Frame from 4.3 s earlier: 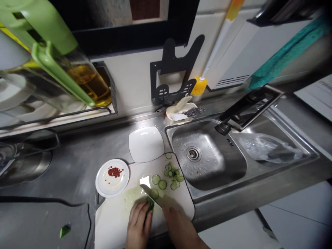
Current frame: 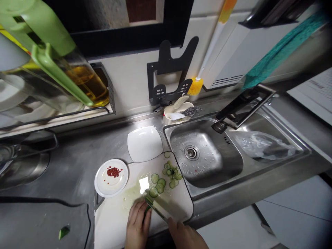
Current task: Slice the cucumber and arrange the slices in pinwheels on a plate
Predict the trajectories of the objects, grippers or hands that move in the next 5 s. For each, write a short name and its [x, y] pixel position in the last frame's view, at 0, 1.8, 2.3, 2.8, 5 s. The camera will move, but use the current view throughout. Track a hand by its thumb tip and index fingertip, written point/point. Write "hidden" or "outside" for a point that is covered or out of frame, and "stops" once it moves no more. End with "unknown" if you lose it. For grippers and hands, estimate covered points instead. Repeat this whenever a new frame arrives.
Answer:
long green cucumber: [147, 204] [146, 205] [147, 205] [146, 206] [141, 213]

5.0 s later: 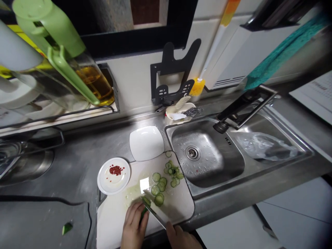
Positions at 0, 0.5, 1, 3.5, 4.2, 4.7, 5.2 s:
kitchen knife: hidden hidden [151, 209] hidden [148, 203] [146, 199] [147, 199]
long green cucumber: [143, 211] [143, 211] [143, 211] [144, 207] [144, 207] [144, 208] [119, 216]
left hand: [145, 212]/[145, 206] [144, 212]/[145, 205] [145, 212]/[145, 205] [144, 212]/[146, 206] [144, 212]/[146, 205] [144, 212]/[146, 205] [121, 216]/[117, 205]

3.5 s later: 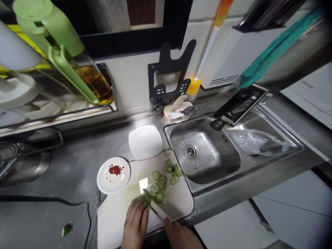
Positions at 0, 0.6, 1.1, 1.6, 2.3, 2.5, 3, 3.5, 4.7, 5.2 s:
kitchen knife: hidden [148, 201] [146, 197] [147, 197] [157, 201] [163, 199] [174, 203] [171, 209] [154, 207] [153, 208]
long green cucumber: [144, 205] [144, 205] [144, 206] [120, 215] [102, 226] [101, 231] stops
round cucumber slice: hidden hidden hidden hidden hidden hidden hidden [147, 190] [140, 198] [140, 199]
left hand: [145, 210]/[146, 204] [145, 209]/[147, 203] [144, 210]/[147, 203] [122, 215]/[118, 204] [111, 212]/[100, 204] [145, 204]/[142, 192] [170, 175]/[168, 163] [146, 190]/[148, 183] [133, 199]/[137, 202] [133, 199]/[137, 203]

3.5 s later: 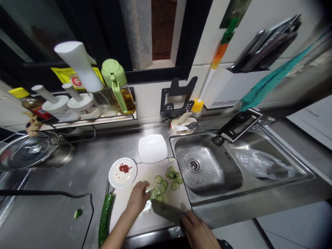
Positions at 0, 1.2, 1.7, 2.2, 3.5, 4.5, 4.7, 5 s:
kitchen knife: [169, 212] [153, 208] [152, 208] hidden [159, 217] [160, 217] [160, 218] [160, 212]
round cucumber slice: [148, 192] [142, 198] [142, 199] [142, 199] [140, 193] [128, 197] stops
round cucumber slice: hidden hidden hidden hidden [152, 194] [149, 198] stops
left hand: [148, 191]/[150, 185] [136, 198]/[139, 201] [136, 197]/[139, 202] [136, 198]/[139, 202] [139, 195]/[140, 188] [143, 197]/[145, 200] stops
right hand: [192, 228]/[179, 219] [172, 229]/[161, 218] [171, 229]/[160, 216] unknown

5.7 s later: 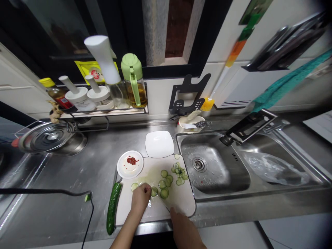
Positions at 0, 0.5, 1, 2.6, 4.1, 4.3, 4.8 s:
kitchen knife: [164, 202] [167, 207] [168, 208] [168, 209] [161, 198] [161, 198] [167, 207]
round cucumber slice: [154, 191] [154, 191] [137, 186] [135, 187] stops
round cucumber slice: [162, 184] [162, 184] [162, 184] [161, 184] [152, 187] [152, 188] [149, 187]
left hand: [148, 189]/[150, 192] [149, 190]/[151, 192] [133, 186]/[135, 187] [157, 184]/[160, 184] [147, 185]/[149, 190] stops
right hand: [182, 221]/[171, 210] [186, 230]/[174, 218] [189, 235]/[176, 221] [176, 232]/[176, 223] [173, 218]/[167, 209] [172, 221]/[167, 209] [184, 240]/[172, 220]

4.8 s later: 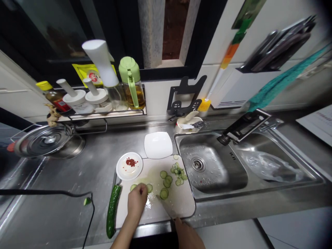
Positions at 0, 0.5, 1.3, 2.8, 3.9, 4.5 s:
kitchen knife: [167, 207] [167, 208] [169, 210] [164, 199] [169, 207] [169, 208]
round cucumber slice: [149, 188] [135, 188] [134, 188] [134, 188] [134, 188] hidden
round cucumber slice: [164, 193] [164, 193] [165, 192] [153, 188] [152, 188] [135, 187]
left hand: [145, 187]/[147, 191] [130, 189]/[132, 190] [160, 193]/[164, 190] [148, 187]/[150, 190] [146, 188]/[149, 191] [130, 188]/[132, 187]
right hand: [184, 241]/[172, 221] [187, 233]/[175, 221] [188, 235]/[176, 221] [183, 221]/[172, 208] [188, 234]/[176, 223] [189, 234]/[177, 223]

